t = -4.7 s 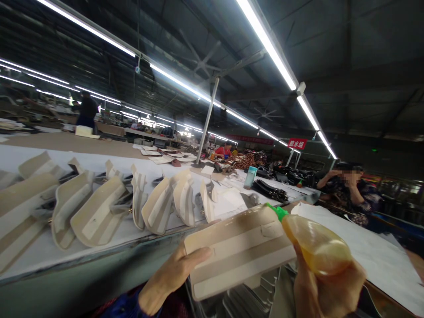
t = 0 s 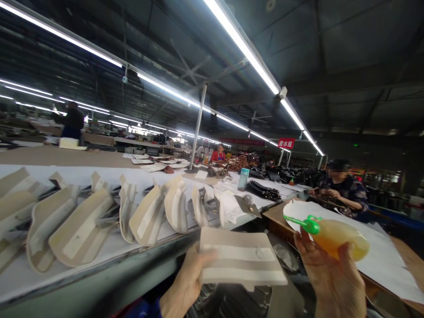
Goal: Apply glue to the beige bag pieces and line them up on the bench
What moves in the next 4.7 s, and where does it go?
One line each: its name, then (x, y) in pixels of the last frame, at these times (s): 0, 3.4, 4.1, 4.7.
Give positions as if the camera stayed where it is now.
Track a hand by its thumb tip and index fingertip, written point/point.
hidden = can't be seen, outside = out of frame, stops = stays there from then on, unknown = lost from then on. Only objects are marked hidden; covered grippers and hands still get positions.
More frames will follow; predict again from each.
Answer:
glue squeeze bottle with green nozzle: (337, 238) (271, 242) (289, 240) (293, 236)
beige striped bag piece: (241, 257) (231, 249) (233, 254) (233, 253)
left hand: (219, 253)/(216, 243) (209, 251)/(208, 237) (206, 251)/(204, 238) (205, 251)/(205, 235)
right hand: (348, 237)/(331, 224) (259, 248)/(280, 245) (271, 241)/(298, 240) (278, 239)/(303, 241)

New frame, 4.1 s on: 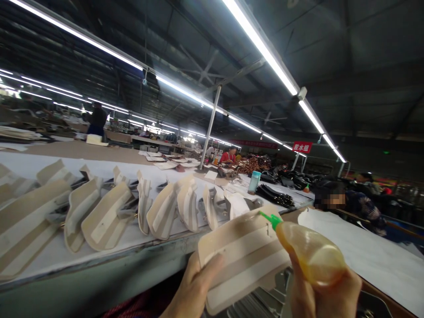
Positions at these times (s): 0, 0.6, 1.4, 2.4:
glue squeeze bottle with green nozzle: (309, 251) (313, 247) (321, 250) (314, 251)
left hand: (219, 251)/(216, 239) (218, 251)/(217, 236) (217, 250)/(220, 236) (214, 247)/(213, 229)
right hand: (288, 250)/(318, 252) (295, 248)/(324, 253) (301, 246)/(333, 253) (297, 247)/(326, 252)

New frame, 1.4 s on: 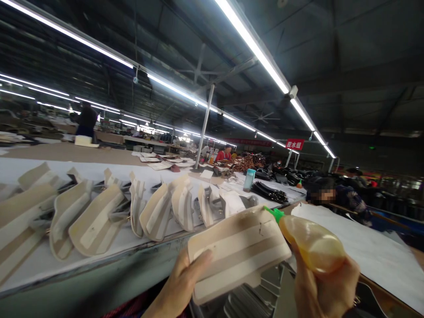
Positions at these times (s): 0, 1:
left hand: (211, 248)/(214, 234) (208, 245)/(207, 227)

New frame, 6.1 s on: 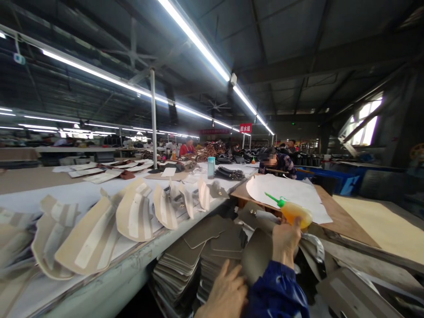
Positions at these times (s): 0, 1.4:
glue squeeze bottle with green nozzle: (295, 214) (263, 201)
beige striped bag piece: (265, 240) (205, 234)
left hand: (253, 304)/(252, 292) (182, 238)/(190, 232)
right hand: (299, 212)/(293, 206) (266, 206)/(254, 188)

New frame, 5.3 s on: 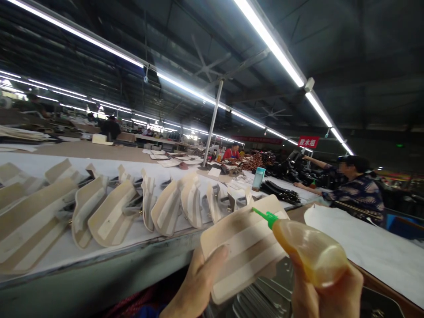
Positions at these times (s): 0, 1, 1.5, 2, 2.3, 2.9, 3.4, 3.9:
glue squeeze bottle with green nozzle: (308, 249) (316, 253) (320, 256) (345, 251) (344, 250) (319, 252) (335, 247) (368, 260)
right hand: (288, 245)/(322, 254) (293, 252)/(330, 260) (305, 251)/(333, 254) (321, 243)/(355, 254) (319, 242)/(357, 255) (301, 247)/(332, 248) (315, 240)/(349, 249) (339, 248)/(384, 271)

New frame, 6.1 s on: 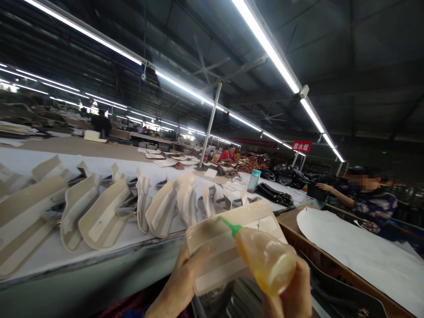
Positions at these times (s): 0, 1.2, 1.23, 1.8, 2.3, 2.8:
glue squeeze bottle with green nozzle: (265, 257) (306, 233) (307, 233) (309, 237) (260, 241) (269, 241)
beige striped bag piece: (235, 245) (226, 248) (226, 248) (229, 248) (226, 248) (224, 246)
right hand: (260, 264)/(271, 251) (307, 232)/(306, 225) (307, 233)/(306, 225) (307, 237)/(317, 229) (256, 247)/(279, 229) (258, 248)/(289, 235)

